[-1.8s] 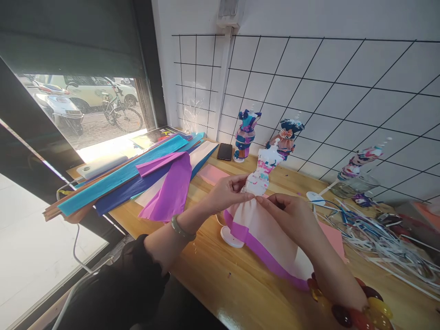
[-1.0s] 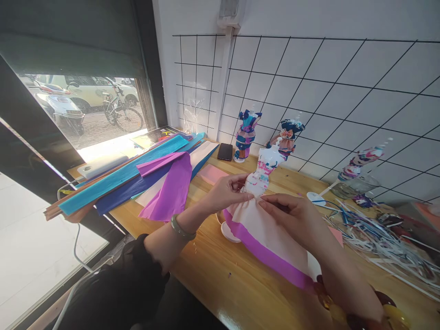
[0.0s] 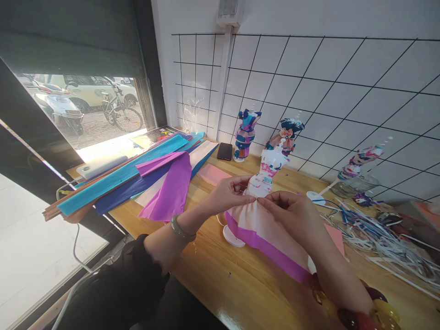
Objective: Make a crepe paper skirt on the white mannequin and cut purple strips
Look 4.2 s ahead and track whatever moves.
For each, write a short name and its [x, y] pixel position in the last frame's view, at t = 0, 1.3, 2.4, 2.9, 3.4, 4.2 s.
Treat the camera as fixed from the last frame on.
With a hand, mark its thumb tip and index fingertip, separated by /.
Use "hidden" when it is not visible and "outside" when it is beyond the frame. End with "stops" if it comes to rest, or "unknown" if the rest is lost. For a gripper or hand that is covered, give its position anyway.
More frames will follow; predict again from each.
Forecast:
white miniature mannequin with colored paper residue: [263, 180] [236, 169] [258, 179] stops
cream crepe paper skirt with purple hem: [266, 236] [245, 199] [257, 236] [257, 234] [258, 233] [261, 234]
left hand: [259, 202]/[262, 178] [240, 178]/[241, 174] [253, 196]/[260, 183] [255, 193]/[257, 173] [256, 200]/[259, 174] [255, 201]/[255, 175]
right hand: [260, 199]/[265, 210] [242, 215]/[237, 221] [258, 203]/[260, 216] [257, 199]/[258, 210] [258, 199]/[258, 206] [259, 200]/[259, 206]

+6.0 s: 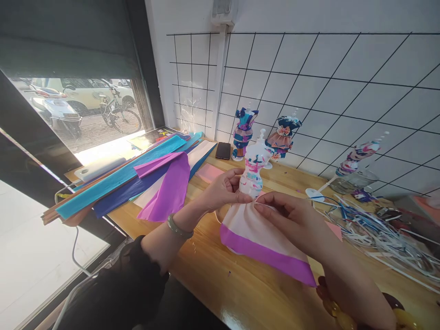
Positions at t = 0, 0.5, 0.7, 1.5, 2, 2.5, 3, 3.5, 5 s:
left hand: [250, 202]/[251, 175] [252, 203]/[252, 175] [251, 203]/[250, 174] [250, 202]/[250, 174] [251, 203]/[250, 174] [251, 203]/[250, 174] [254, 203]/[255, 175] stops

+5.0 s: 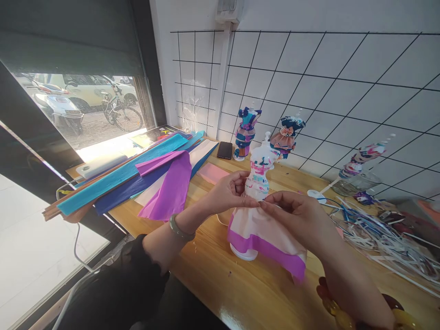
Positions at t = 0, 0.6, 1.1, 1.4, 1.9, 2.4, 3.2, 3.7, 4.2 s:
white miniature mannequin with colored paper residue: [258, 182] [242, 174] [238, 170] [238, 172] [241, 170] [253, 177] [256, 178] [257, 181] [259, 182]
cream crepe paper skirt with purple hem: [261, 234] [254, 208] [238, 203] [237, 203] [235, 205] [247, 231] [250, 231] [253, 231] [254, 235]
left hand: [259, 206]/[260, 178] [248, 183]/[246, 177] [244, 179]/[245, 178] [245, 180]/[245, 178] [244, 181]/[246, 174] [250, 197]/[258, 178] [253, 198]/[256, 168] [256, 203]/[258, 170] [254, 204]/[258, 171]
right hand: [260, 203]/[262, 209] [258, 225]/[260, 192] [256, 209]/[246, 204] [252, 210]/[243, 207] [246, 226]/[237, 209] [254, 201]/[254, 209] [256, 202]/[256, 204] [258, 201]/[258, 205] [258, 202]/[261, 212]

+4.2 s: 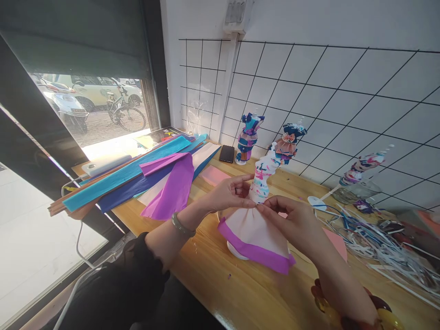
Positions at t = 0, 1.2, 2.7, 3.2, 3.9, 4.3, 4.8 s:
white miniature mannequin with colored paper residue: [261, 186] [262, 186] [242, 172] [244, 171] [259, 185] stops
cream crepe paper skirt with purple hem: [255, 237] [257, 237] [238, 203] [236, 202] [247, 238] [252, 236] [258, 239]
left hand: [256, 207]/[260, 175] [259, 207]/[266, 180] [248, 180]/[248, 181] [245, 181]/[244, 173] [251, 202]/[261, 186] [254, 202]/[262, 184] [257, 202]/[265, 184]
right hand: [260, 206]/[262, 215] [262, 206]/[264, 213] [254, 214]/[244, 208] [240, 233]/[231, 220] [262, 203]/[261, 224] [258, 207]/[260, 214] [259, 205]/[262, 214]

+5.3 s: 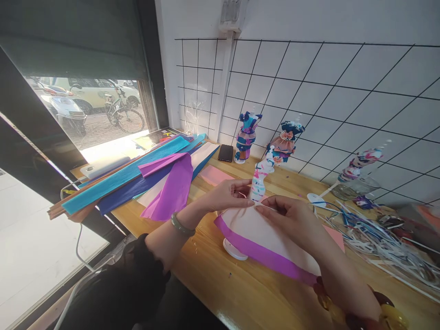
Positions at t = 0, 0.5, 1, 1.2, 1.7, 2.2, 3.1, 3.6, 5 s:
cream crepe paper skirt with purple hem: [259, 239] [260, 239] [261, 237] [262, 238] [257, 235] [257, 234] [257, 234] [256, 232] [246, 226]
right hand: [259, 206]/[260, 213] [260, 207]/[256, 212] [261, 206]/[257, 211] [260, 207]/[256, 209] [260, 207]/[256, 209] [261, 205]/[256, 208] [260, 202]/[262, 205] stops

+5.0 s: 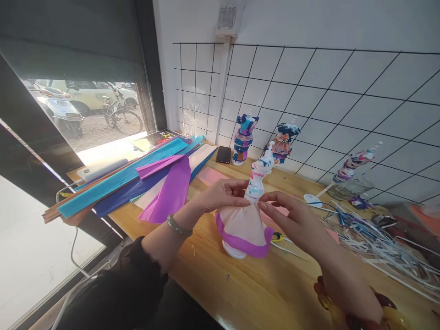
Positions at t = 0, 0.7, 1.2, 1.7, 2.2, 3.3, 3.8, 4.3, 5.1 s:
cream crepe paper skirt with purple hem: [244, 227] [251, 232] [251, 230] [252, 233] [253, 233] [252, 231] [251, 232] [253, 232] [254, 231]
right hand: [263, 204]/[258, 203] [255, 205]/[256, 217] [257, 203]/[256, 210] [258, 206]/[253, 209] [258, 207]/[252, 210] [257, 204]/[257, 207] [258, 207]/[257, 214] [260, 208]/[256, 216] [258, 208]/[257, 212]

